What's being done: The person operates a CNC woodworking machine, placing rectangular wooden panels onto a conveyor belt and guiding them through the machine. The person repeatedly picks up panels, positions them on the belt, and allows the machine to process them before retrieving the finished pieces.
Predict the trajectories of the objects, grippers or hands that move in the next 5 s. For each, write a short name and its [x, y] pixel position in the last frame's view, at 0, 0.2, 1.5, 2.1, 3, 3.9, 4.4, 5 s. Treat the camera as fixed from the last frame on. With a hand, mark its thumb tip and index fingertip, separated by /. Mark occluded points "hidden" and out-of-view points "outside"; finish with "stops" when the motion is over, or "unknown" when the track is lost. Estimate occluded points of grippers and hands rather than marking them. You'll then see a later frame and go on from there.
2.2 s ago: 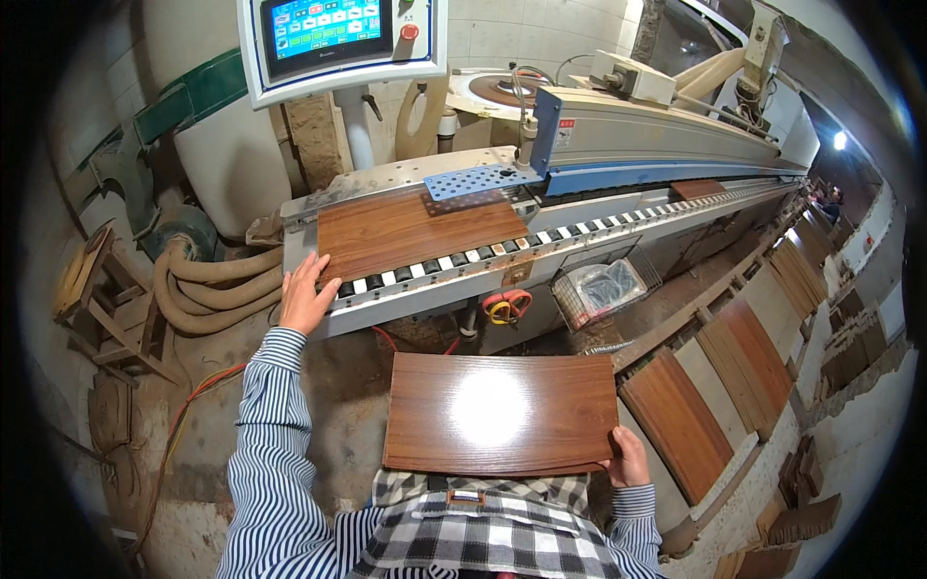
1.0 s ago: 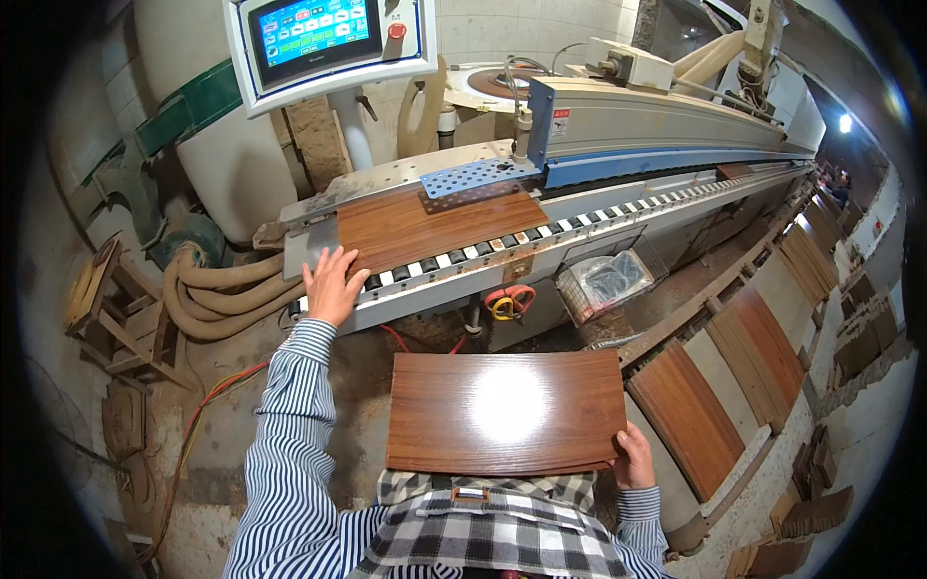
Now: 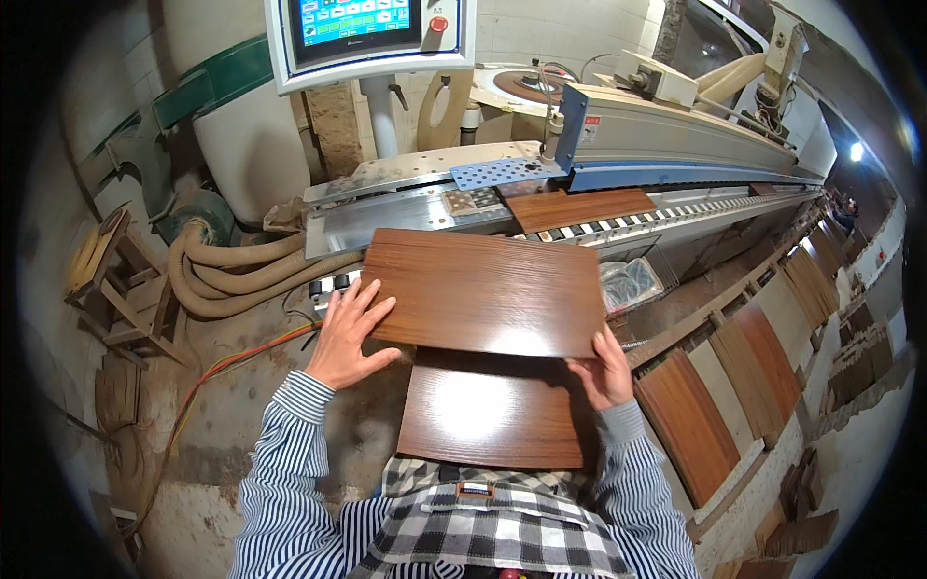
brown wooden panel: [484, 292] [442, 266] [430, 234] [454, 220] [460, 214] [510, 215] [766, 196] [766, 196]
brown wooden panel: [500, 410] [500, 410] [506, 411] [510, 411] [515, 408] [517, 407] [524, 360] [434, 250]
left hand: [396, 350]/[389, 298] [363, 319]/[351, 281] [367, 264]/[340, 235] [350, 268]/[336, 242] [347, 270]/[334, 246] [438, 248]/[421, 223] [407, 295]/[400, 253] [363, 299]/[346, 265]
right hand: [599, 336]/[591, 314] [568, 298]/[553, 285] [615, 429]/[612, 437] [614, 426]/[618, 444] [623, 427]/[611, 426] [628, 433]/[618, 417] [639, 416]/[630, 394] [584, 334]/[580, 312]

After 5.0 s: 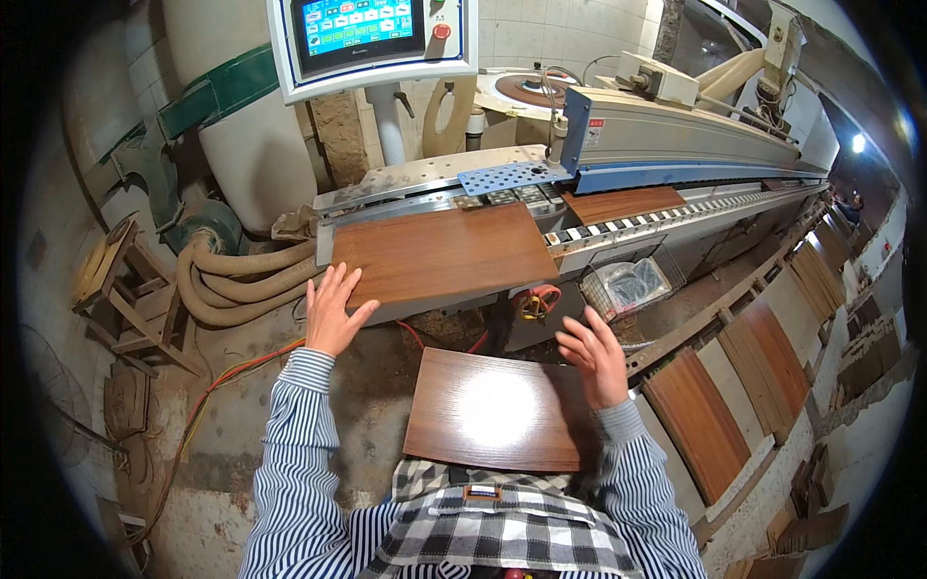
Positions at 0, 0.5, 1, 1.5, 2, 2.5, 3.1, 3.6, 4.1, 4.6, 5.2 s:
brown wooden panel: [443, 255] [452, 224] [450, 226] [456, 224] [460, 226] [465, 224] [476, 224] [520, 218] [679, 195] stops
brown wooden panel: [501, 411] [518, 413] [528, 407] [523, 407] [525, 407] [526, 406] [528, 406] [530, 406] [540, 338] [443, 264] [447, 226]
left hand: [374, 305]/[357, 272] [391, 268]/[366, 243] [378, 271]/[352, 247] [374, 273]/[351, 247] [369, 273]/[352, 248] [365, 275]/[351, 250] [372, 271]/[359, 248] [451, 253]/[428, 223] [414, 309]/[402, 263] [373, 317]/[354, 281] [389, 268]/[365, 242]
right hand: [593, 334]/[589, 312] [616, 437]/[625, 432] [637, 419]/[636, 421] [630, 423]/[619, 415] [627, 425]/[618, 417] [625, 426]/[616, 418] [624, 427]/[616, 418] [629, 434]/[626, 413] [654, 398]/[649, 373] [581, 302]/[563, 290] [612, 438]/[621, 426]

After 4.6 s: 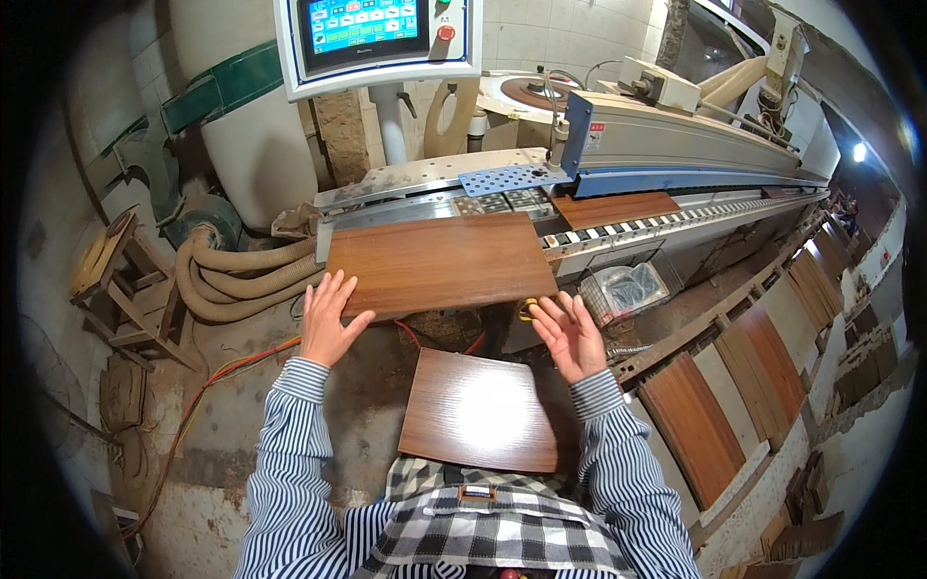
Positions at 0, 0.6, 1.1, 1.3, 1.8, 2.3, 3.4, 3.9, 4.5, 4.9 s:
brown wooden panel: [440, 263] [449, 226] [452, 227] [451, 227] [461, 226] [471, 225] [517, 219] [740, 196] stops
brown wooden panel: [485, 413] [512, 412] [514, 417] [517, 413] [523, 411] [523, 410] [529, 411] [532, 348] [429, 253] [440, 229]
left hand: [370, 316]/[352, 280] [387, 268]/[363, 241] [380, 271]/[357, 241] [378, 270]/[353, 242] [370, 273]/[347, 244] [359, 273]/[344, 248] [428, 257]/[409, 227] [415, 297]/[405, 256] [366, 302]/[348, 270] [384, 269]/[361, 244]
right hand: [577, 304]/[559, 292] [606, 440]/[616, 428] [615, 443]/[616, 453] [622, 436]/[625, 443] [626, 436]/[615, 429] [623, 438]/[613, 431] [623, 449]/[622, 424] [640, 416]/[633, 391] [583, 315]/[568, 299] [628, 441]/[638, 427]

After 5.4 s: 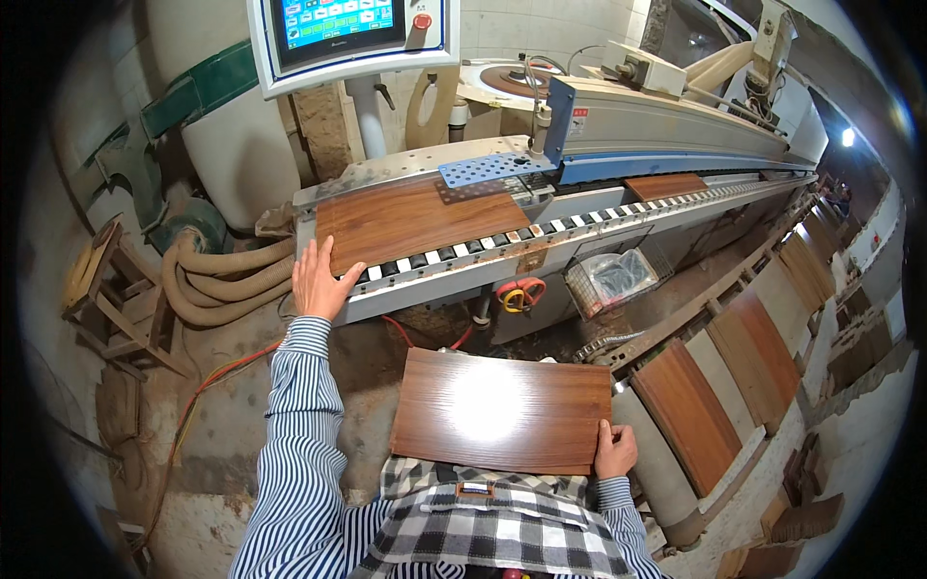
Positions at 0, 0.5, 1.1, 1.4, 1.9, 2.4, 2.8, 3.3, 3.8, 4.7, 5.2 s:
brown wooden panel: [422, 223] [423, 226] [433, 223] [444, 223] [465, 222] [493, 212] [760, 180] stops
brown wooden panel: [501, 410] [502, 409] [508, 409] [515, 409] [519, 409] [515, 407] [513, 396] [437, 286] [419, 224] stops
brown wooden panel: hidden hidden hidden hidden hidden hidden [493, 458] [493, 458] [499, 413] stops
left hand: [359, 267]/[326, 239] [359, 267]/[325, 240] [337, 276]/[321, 246] [333, 274]/[319, 248] [346, 270]/[329, 241] [412, 252]/[393, 222] [392, 253]/[384, 228] [361, 334]/[348, 292] [365, 268]/[341, 246] unknown
right hand: [604, 424]/[612, 434] [619, 427]/[607, 423] [609, 431]/[597, 428] [607, 431]/[596, 427] [606, 432]/[594, 428] [607, 435]/[597, 424] [620, 435]/[609, 414] [565, 313]/[549, 296] [607, 417]/[619, 397] [619, 423]/[615, 428] [620, 427]/[606, 424]

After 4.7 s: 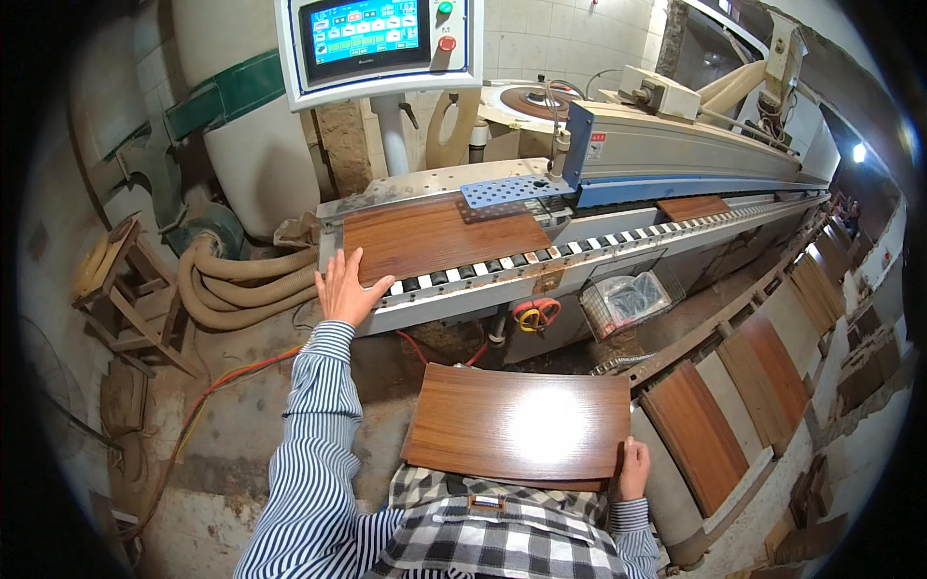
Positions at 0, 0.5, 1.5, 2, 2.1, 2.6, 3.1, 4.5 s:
brown wooden panel: [444, 239] [446, 237] [476, 240] [497, 233] [502, 234] [534, 227] [741, 208] [741, 208]
brown wooden panel: [517, 423] [514, 423] [517, 426] [521, 426] [522, 425] [521, 424] [498, 321] [444, 238]
right hand: [628, 442]/[623, 447] [628, 446]/[615, 443] [619, 450]/[609, 447] [617, 452]/[608, 444] [618, 453]/[609, 442] [627, 457]/[621, 436] [613, 378]/[607, 355] [607, 446]/[615, 452]

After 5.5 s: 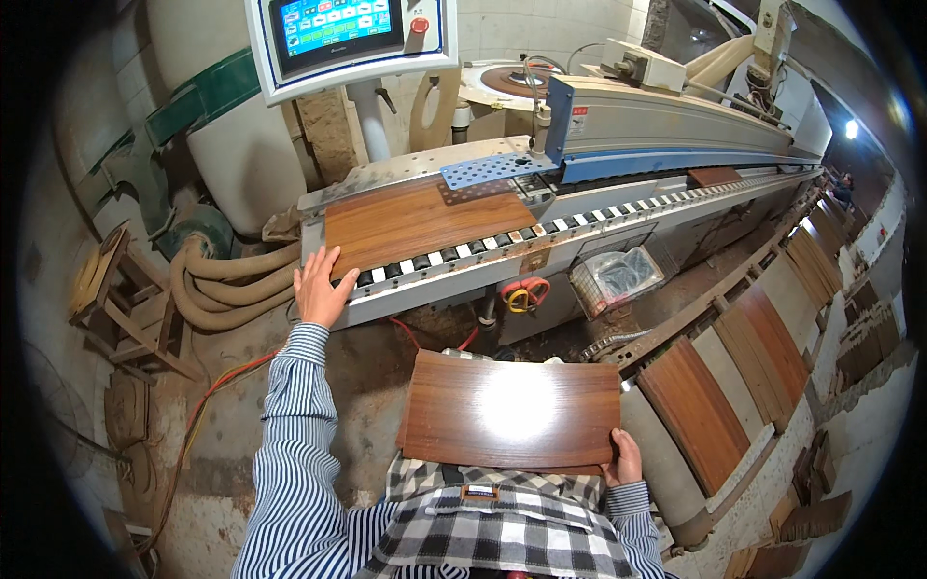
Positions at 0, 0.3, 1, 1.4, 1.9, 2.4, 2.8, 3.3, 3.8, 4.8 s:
brown wooden panel: [429, 224] [437, 222] [457, 218] [499, 212] [608, 194] stops
brown wooden panel: [511, 413] [512, 412] [513, 412] [515, 413] [528, 365] [432, 274] [431, 230] stops
brown wooden panel: hidden hidden hidden hidden [484, 436] [484, 436] [484, 436] [502, 414] [499, 411] [508, 408]
right hand: [617, 431]/[610, 432] [616, 432]/[607, 432] [615, 433]/[605, 429] [614, 439]/[608, 424] [638, 422]/[630, 400] [566, 294]/[544, 286] [615, 401]/[617, 389] [609, 432]/[603, 435] stops

